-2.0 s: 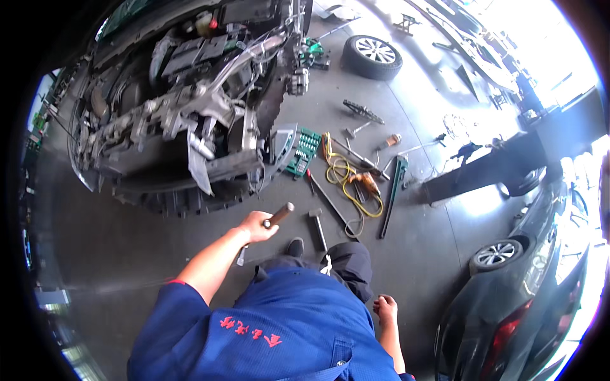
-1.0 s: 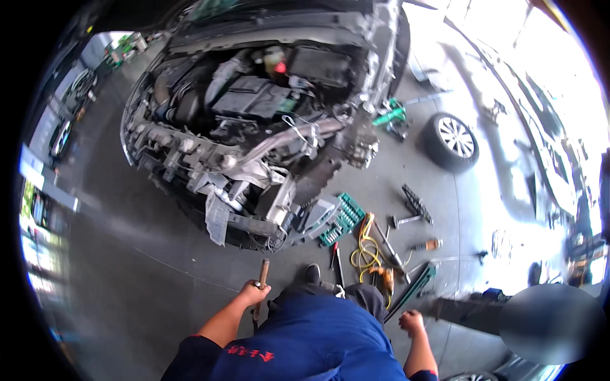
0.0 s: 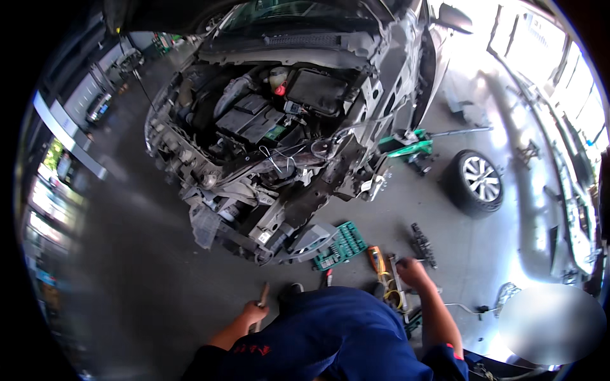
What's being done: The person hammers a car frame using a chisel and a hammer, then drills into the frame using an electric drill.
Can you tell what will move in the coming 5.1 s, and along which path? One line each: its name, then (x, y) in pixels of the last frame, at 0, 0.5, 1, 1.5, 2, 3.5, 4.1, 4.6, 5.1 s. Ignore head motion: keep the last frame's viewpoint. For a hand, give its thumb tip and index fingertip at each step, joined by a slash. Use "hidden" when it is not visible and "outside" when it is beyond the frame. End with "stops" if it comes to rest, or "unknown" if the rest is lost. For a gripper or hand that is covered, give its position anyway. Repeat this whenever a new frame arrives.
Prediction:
wooden-handled hammer: (260, 307) (358, 264) (406, 278) (487, 285) (458, 257) (425, 231) (429, 228) (414, 231) (420, 233)
steel chisel: (261, 303) (301, 271) (354, 224) (370, 198) (369, 197) (368, 194) stops
left hand: (267, 308)/(262, 308) (347, 273)/(345, 265) (373, 244)/(374, 237) (388, 214)/(392, 206) (391, 208)/(392, 201) (386, 200)/(387, 193) (388, 192)/(384, 196) (384, 200)/(383, 196) (385, 200)/(384, 195)
right hand: (396, 267)/(398, 266) (375, 249)/(370, 256) (417, 290)/(411, 293) (491, 277)/(488, 281) (456, 255)/(453, 254) (429, 215)/(425, 221) (433, 215)/(429, 220) (414, 222)/(411, 229) (425, 218)/(421, 224)

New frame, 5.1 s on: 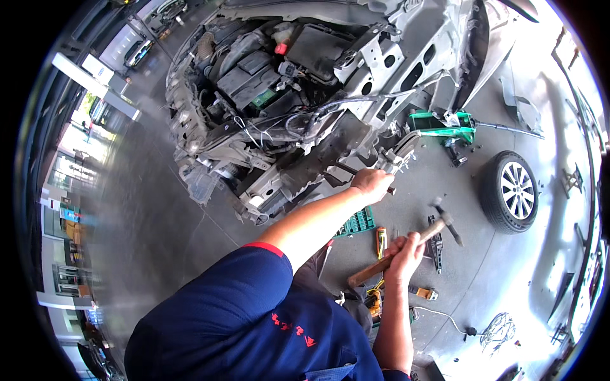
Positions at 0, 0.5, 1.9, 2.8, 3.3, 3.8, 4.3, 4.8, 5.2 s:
wooden-handled hammer: (405, 248) (399, 251) (352, 326) (336, 311) (332, 313) (334, 296) (339, 297) (344, 291) (333, 279)
steel chisel: (364, 177) (361, 178) (363, 188) (385, 158) (392, 165) (396, 165) (368, 203) (341, 204) (337, 193)
left hand: (384, 191)/(384, 184) (383, 191)/(382, 185) (392, 215)/(392, 214) (400, 163)/(399, 167) (399, 172)/(394, 175) (435, 175)/(431, 175) (369, 232)/(382, 234) (339, 236)/(344, 235) (338, 226)/(342, 224)
right hand: (417, 232)/(410, 238) (401, 236)/(398, 242) (366, 319)/(360, 319) (348, 306)/(342, 307) (345, 311)/(340, 310) (346, 294)/(342, 293) (351, 292)/(347, 292) (356, 286)/(351, 286) (345, 275)/(340, 274)

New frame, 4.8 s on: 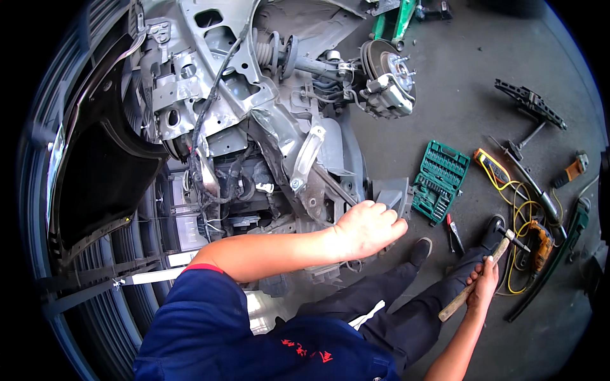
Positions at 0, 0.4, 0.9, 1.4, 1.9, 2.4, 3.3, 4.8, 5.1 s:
wooden-handled hammer: (480, 274) (456, 272) (449, 279) (448, 278) (445, 282) (364, 286) (377, 289) (433, 304) (408, 294)
steel chisel: (349, 198) (335, 191) (334, 190) (333, 190) (334, 184) (342, 177) (337, 179) (339, 172) (335, 171)
left hand: (388, 233)/(393, 226) (379, 222)/(382, 215) (374, 218)/(377, 212) (375, 220)/(378, 213) (369, 211)/(372, 204) (372, 193)/(373, 188) (366, 199)/(369, 189) (375, 190)/(378, 180) (373, 186)/(376, 177)
right hand: (491, 257)/(485, 260) (467, 255)/(461, 258) (460, 260)/(454, 262) (460, 259)/(453, 261) (459, 264)/(451, 265) (382, 267)/(367, 267) (400, 272)/(384, 272) (455, 303)/(441, 304) (432, 278)/(419, 281)

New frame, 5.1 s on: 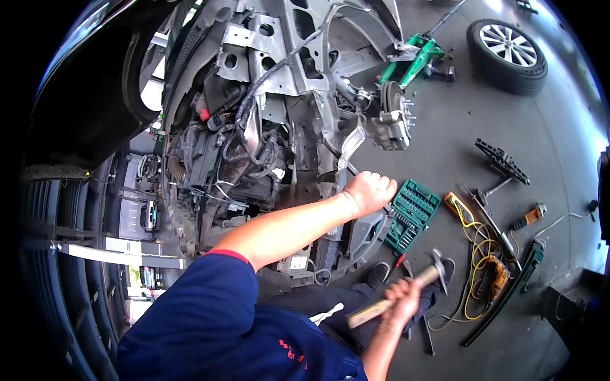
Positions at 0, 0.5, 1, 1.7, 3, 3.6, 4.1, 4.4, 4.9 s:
wooden-handled hammer: (398, 295) (385, 287) (393, 289) (376, 293) (380, 290) (354, 282) (403, 304) (359, 295) (399, 314)
left hand: (385, 192)/(389, 184) (378, 190)/(381, 183) (378, 204)/(381, 199) (382, 198)/(383, 195) (385, 192)/(388, 186) (384, 195)/(388, 188) (376, 202)/(380, 194) stops
right hand: (422, 280)/(410, 283) (404, 273)/(392, 274) (414, 278)/(401, 278) (401, 274)/(389, 273) (410, 271)/(397, 281) (398, 275)/(387, 285) (430, 290)/(417, 293) (394, 277)/(381, 288) (426, 293)/(414, 296)

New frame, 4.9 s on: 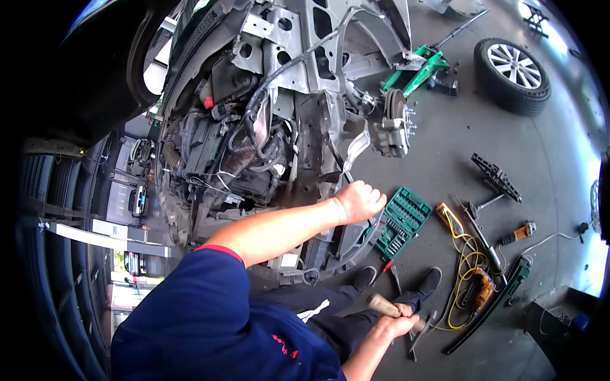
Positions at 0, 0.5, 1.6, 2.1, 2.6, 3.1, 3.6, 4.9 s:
wooden-handled hammer: (400, 314) (341, 277) (406, 273) (418, 269) (426, 287) (449, 290) stops
steel chisel: (351, 183) (358, 192) (352, 223) (361, 243) (359, 302) (332, 303) (327, 307) (321, 319)
metal-handled sledgehammer: hidden hidden hidden hidden hidden (391, 304) (391, 304) (392, 317)
left hand: (376, 204)/(383, 196) (378, 207)/(384, 199) (370, 250)/(378, 244) (379, 265)/(385, 259) (357, 302)/(371, 296) (329, 300)/(341, 298) (331, 307)/(340, 305) (324, 327)/(332, 328)
right hand: (415, 300)/(405, 301) (398, 293)/(385, 297) (416, 260)/(410, 266) (423, 259)/(421, 264) (420, 283)/(418, 286) (438, 315)/(441, 318) outside (383, 329)/(396, 326)

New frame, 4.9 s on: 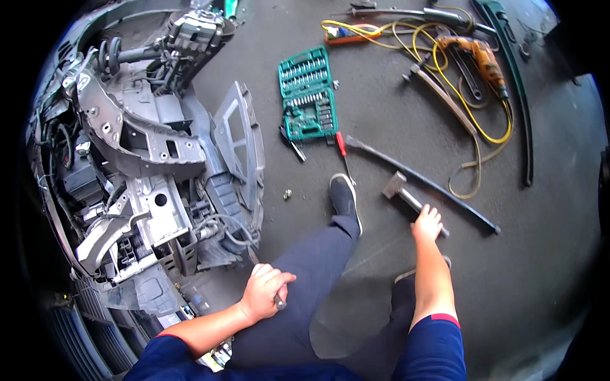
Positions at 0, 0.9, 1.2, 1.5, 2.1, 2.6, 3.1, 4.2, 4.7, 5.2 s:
steel chisel: (267, 278) (202, 236) (79, 99) (105, 63) (137, 74) (131, 77) (130, 73) (133, 72) (135, 80) (137, 78)
metal-handled sledgehammer: (412, 200) hidden hidden hidden hidden (147, 0) (106, 103) (153, 78) (98, 135) (105, 145)
left hand: (286, 288)/(296, 281) (222, 272)/(205, 230) (61, 129)/(54, 97) (100, 67)/(104, 59) (144, 70)/(150, 71) (142, 69)/(148, 72) (137, 69)/(144, 71) (146, 58)/(150, 56) (147, 71)/(151, 72) (149, 71)/(152, 71)
right hand: (421, 225)/(434, 207) outside unknown

